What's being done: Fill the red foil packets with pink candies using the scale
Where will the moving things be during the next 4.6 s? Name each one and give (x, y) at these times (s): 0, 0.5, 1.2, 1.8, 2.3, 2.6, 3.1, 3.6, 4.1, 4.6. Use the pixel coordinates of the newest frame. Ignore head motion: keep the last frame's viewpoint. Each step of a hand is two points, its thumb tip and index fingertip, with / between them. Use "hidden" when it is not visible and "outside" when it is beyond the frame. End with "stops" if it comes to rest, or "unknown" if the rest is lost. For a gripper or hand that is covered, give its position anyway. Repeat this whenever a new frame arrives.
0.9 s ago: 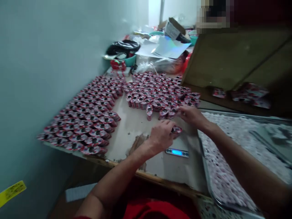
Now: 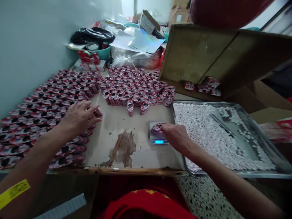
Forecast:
red foil packet: (157, 129) (159, 129) (159, 129) (159, 129) (159, 129) (157, 122) (89, 100) (93, 106) stops
red foil packet: (130, 108) (130, 108) (130, 108) (130, 108) (130, 108) (130, 108) (130, 108) (129, 110) (158, 129) (160, 128)
left hand: (102, 118)/(99, 109) (136, 138)/(138, 131) (143, 133)/(145, 124) (149, 135)/(152, 125) (147, 129)/(145, 117) (156, 123)/(157, 120) (94, 103)/(96, 98) (101, 107)/(100, 104) (106, 110)/(105, 100) (139, 132)/(142, 124)
right hand: (161, 132)/(163, 132) (185, 129)/(182, 129) (172, 126)/(170, 127) (168, 127)/(166, 126) (189, 127)/(187, 123) (175, 114)/(173, 113) (142, 112)/(137, 111) (133, 109)/(132, 111) (163, 129)/(164, 130) (192, 140)/(187, 137)

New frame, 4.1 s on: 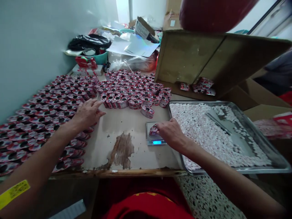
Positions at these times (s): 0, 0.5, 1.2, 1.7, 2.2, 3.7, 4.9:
red foil packet: (155, 130) (158, 128) (157, 128) (163, 126) (193, 120) (155, 126) (155, 126)
left hand: (104, 112)/(103, 103) (137, 133)/(139, 125) (154, 137)/(151, 122) (162, 127)/(163, 122) (191, 125)/(197, 126) (135, 129)/(130, 121) (150, 133)/(148, 123)
right hand: (160, 129)/(161, 130) (190, 139)/(185, 136) unknown

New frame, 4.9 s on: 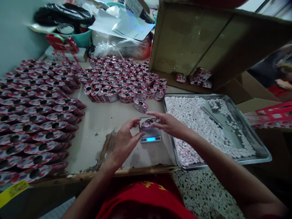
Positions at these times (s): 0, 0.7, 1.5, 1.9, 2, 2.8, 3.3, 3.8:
red foil packet: (149, 123) (152, 124) (61, 81) hidden hidden hidden hidden hidden
red foil packet: (141, 106) (141, 106) (141, 105) (148, 132) (148, 131) (153, 130) stops
left hand: (143, 132)/(141, 121) (148, 132)/(147, 115) (65, 84)/(67, 78) (78, 97)/(80, 93) (80, 92)/(80, 88) (100, 75)/(95, 75) (106, 80)/(101, 79) (103, 80)/(100, 79)
right hand: (150, 125)/(146, 116) (187, 113)/(188, 116) (143, 109)/(143, 111) (153, 133)/(152, 137) (153, 134)/(151, 136) (169, 119)/(165, 119) (162, 125)/(159, 123) (187, 126)/(186, 122)

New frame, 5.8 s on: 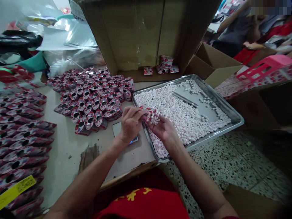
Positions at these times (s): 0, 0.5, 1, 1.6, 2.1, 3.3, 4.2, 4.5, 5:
red foil packet: (149, 115) (119, 130) (117, 132) (117, 132) (117, 132) (116, 131) (122, 129) stops
left hand: (144, 115)/(148, 111) (122, 133)/(117, 126) (90, 151)/(87, 142) (91, 152)/(89, 144) (103, 149)/(99, 139) (107, 133)/(105, 129) (122, 128)/(121, 128) (120, 128)/(120, 128) (126, 127)/(125, 126)
right hand: (155, 113)/(153, 110) (155, 114)/(156, 116) (155, 112)/(159, 113) (151, 120)/(155, 118) (112, 130)/(113, 130) (127, 120)/(134, 116) (137, 119)/(138, 116) (108, 124)/(120, 126) (118, 122)/(130, 123)

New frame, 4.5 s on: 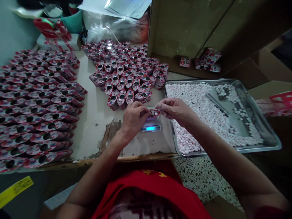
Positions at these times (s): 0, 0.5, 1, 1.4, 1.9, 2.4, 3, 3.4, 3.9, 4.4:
red foil packet: (152, 114) (153, 114) (145, 116) (145, 116) (152, 115) (61, 58) hidden hidden hidden hidden
red foil packet: (130, 97) (130, 97) (130, 97) (130, 97) (130, 97) (130, 97) (131, 99) (142, 113) (149, 115) (149, 115)
left hand: (150, 113)/(150, 113) (158, 113)/(158, 112) (130, 104)/(129, 104) (132, 109)/(131, 107) (154, 120)/(154, 107) (67, 66)/(66, 56) (86, 93)/(89, 86) (99, 113)/(100, 106) (112, 126)/(113, 119) (128, 125)/(129, 119)
right hand: (155, 104)/(159, 111) (160, 106)/(166, 110) (145, 113)/(147, 112) (198, 90)/(200, 86) (202, 98)/(210, 91) (191, 93)/(191, 100) (137, 101)/(134, 101) (150, 113)/(148, 116) (186, 107)/(188, 107) unknown

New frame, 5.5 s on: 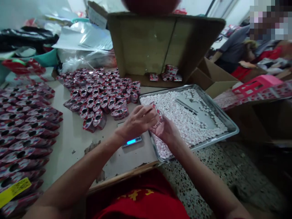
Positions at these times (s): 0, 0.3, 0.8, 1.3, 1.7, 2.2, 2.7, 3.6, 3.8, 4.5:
red foil packet: (154, 112) (161, 113) (130, 125) (127, 128) (127, 128) (127, 128) (128, 127) (41, 89) (48, 99) (53, 109)
red foil packet: (120, 113) (120, 113) (120, 113) (120, 113) (120, 113) (120, 113) (120, 113) (120, 119) (123, 132) (125, 127)
left hand: (151, 119)/(158, 118) (157, 119)/(163, 118) (133, 128)/(128, 122) (118, 133)/(113, 124) (104, 135)/(103, 130) (104, 134)/(101, 128) (127, 133)/(121, 120) (46, 93)/(43, 86) (56, 100)/(53, 96) (63, 105)/(56, 99)
right hand: (160, 114)/(157, 115) (163, 117)/(164, 114) (168, 117)/(168, 114) (158, 118)/(159, 116) (153, 115)/(152, 113) (148, 116)/(148, 114) (153, 112)/(154, 112) (122, 122)/(123, 123) (126, 133)/(125, 135) (140, 124)/(137, 121)

